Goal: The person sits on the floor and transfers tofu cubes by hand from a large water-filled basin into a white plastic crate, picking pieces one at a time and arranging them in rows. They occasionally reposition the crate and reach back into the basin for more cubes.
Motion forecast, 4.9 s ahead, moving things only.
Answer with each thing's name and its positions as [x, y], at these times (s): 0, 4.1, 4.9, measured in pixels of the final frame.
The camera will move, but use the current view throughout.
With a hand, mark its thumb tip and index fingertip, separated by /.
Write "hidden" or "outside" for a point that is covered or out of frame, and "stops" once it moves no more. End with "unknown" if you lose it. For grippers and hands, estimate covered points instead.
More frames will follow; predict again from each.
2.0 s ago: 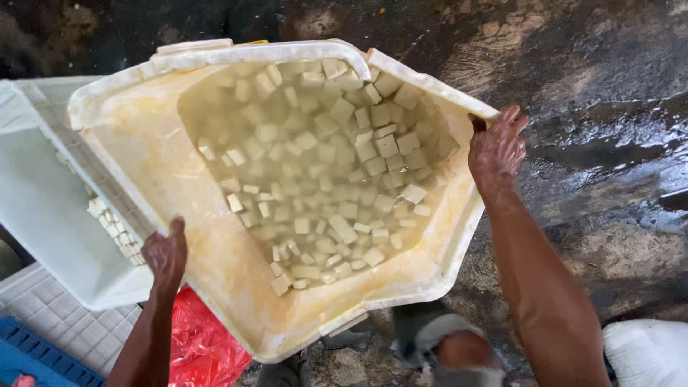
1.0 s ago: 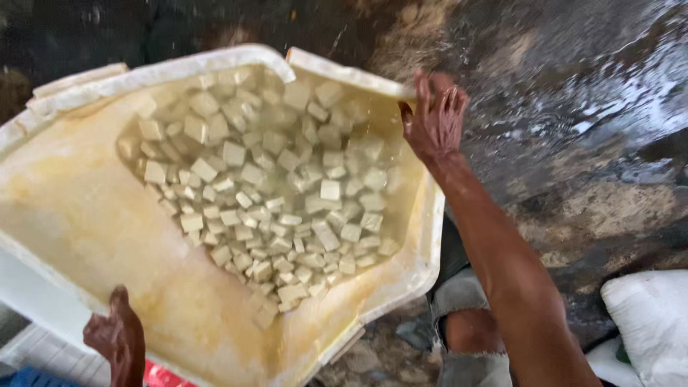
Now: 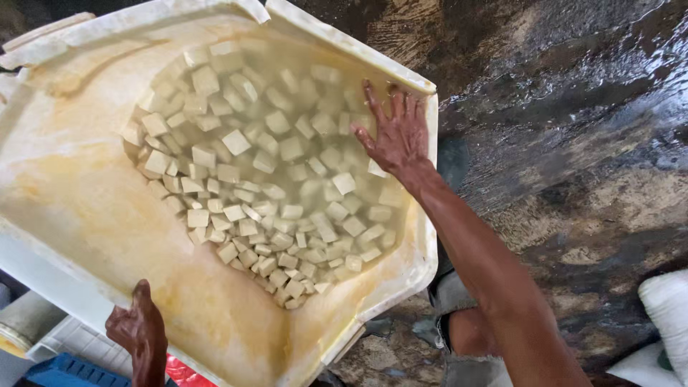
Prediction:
large cracked yellow-stained plastic basin: [231, 188] [278, 175] [278, 172]
right hand: [354, 129]/[369, 81] [374, 111]/[383, 76] [345, 118]/[357, 81]

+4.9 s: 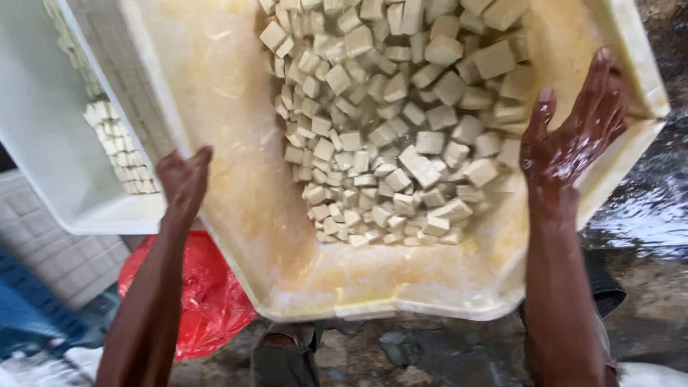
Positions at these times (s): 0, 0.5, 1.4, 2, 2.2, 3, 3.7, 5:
large cracked yellow-stained plastic basin: [398, 124] [347, 127] [377, 136] [339, 162] [335, 148] [328, 161] stops
left hand: [201, 146]/[194, 149] [219, 177]/[193, 158] [237, 196]/[217, 203] [242, 201]/[215, 201] [246, 198]/[232, 203] [216, 199]/[218, 189] [175, 118]/[170, 99] [179, 106]/[171, 93]
right hand: [551, 97]/[595, 63] [449, 251]/[458, 239] [369, 260]/[368, 253] [331, 153]/[320, 136] [321, 143]/[317, 124] [315, 160]/[336, 152] [304, 145]/[300, 128] [289, 140]/[299, 121]

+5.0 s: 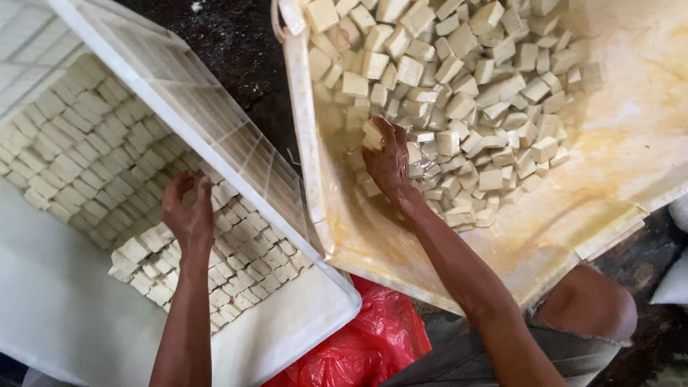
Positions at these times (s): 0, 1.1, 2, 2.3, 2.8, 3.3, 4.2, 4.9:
handful of white tofu cubes: [374, 135] [500, 9] [219, 154] hidden hidden hidden hidden hidden
left hand: [212, 178]/[191, 172] [221, 202]/[203, 190] [174, 173]/[156, 161] [204, 169]/[176, 165] [162, 196]/[148, 201] [142, 225]/[126, 230] [159, 238]/[147, 236] [162, 234]/[157, 235]
right hand: [360, 142]/[370, 110] [487, 35]/outside [224, 169]/[172, 161] [245, 196]/[215, 180] [491, 27]/[495, 3] [462, 38]/[486, 18] outside unknown

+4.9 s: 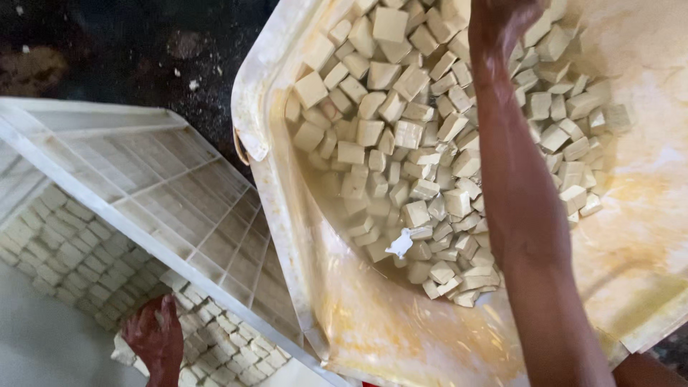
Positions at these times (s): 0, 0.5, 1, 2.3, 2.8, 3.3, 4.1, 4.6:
handful of white tofu cubes: hidden hidden hidden [160, 240] [152, 260] hidden hidden hidden
left hand: [170, 298]/[165, 299] [175, 298]/[173, 294] [190, 302]/[178, 292] [183, 275]/[177, 268] [145, 263]/[143, 261] [184, 263]/[151, 260] [171, 212]/[110, 241] [183, 217]/[129, 238]

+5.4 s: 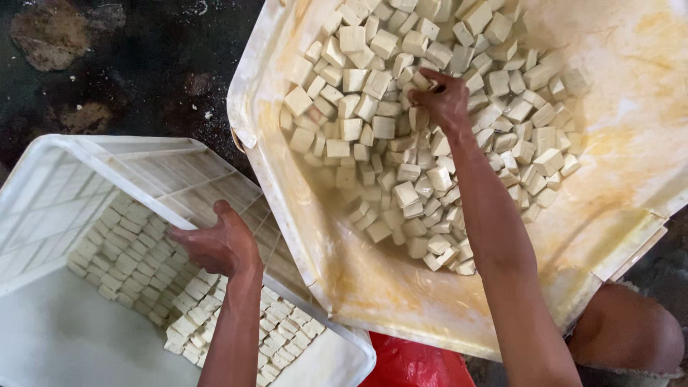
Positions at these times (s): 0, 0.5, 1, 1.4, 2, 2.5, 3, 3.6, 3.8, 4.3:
handful of white tofu cubes: [421, 84] [418, 106] [453, 87] [423, 78] [452, 53] [210, 195] [241, 181] hidden hidden hidden
left hand: [222, 202]/[169, 231] [222, 200]/[176, 227] [231, 199]/[190, 221] [234, 195]/[191, 216] [243, 159]/[206, 176] [183, 230]/[174, 215] [245, 188]/[227, 180] [241, 218]/[221, 217] [217, 213]/[205, 217] [220, 202]/[175, 223]
right hand: [411, 90]/[425, 69] [408, 114]/[431, 82] [427, 86]/[461, 61] [399, 87]/[433, 52] [461, 44]/[442, 34] [230, 201]/[209, 204] [258, 191]/[224, 165] [330, 234]/[321, 230] [495, 101]/[499, 90] [475, 107]/[499, 69]

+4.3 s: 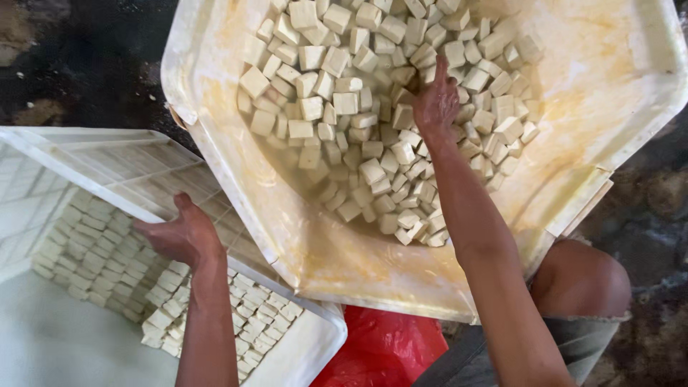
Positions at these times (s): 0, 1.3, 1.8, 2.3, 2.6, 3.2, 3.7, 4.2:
handful of white tofu cubes: hidden [447, 54] [423, 49] [392, 23] [387, 21] [403, 57] [290, 273] [233, 332]
left hand: [181, 195]/[136, 219] [181, 200]/[139, 222] [182, 206]/[136, 233] [183, 209]/[136, 237] [194, 201]/[142, 231] [194, 148]/[148, 165] [276, 305]/[259, 275] [187, 365]/[198, 325]
right hand: [426, 85]/[444, 45] [435, 52]/[450, 25] [406, 60]/[418, 25] [374, 46]/outside [375, 41]/outside [434, 78]/[420, 69] [309, 295]/[297, 220] [230, 357]/[226, 308]

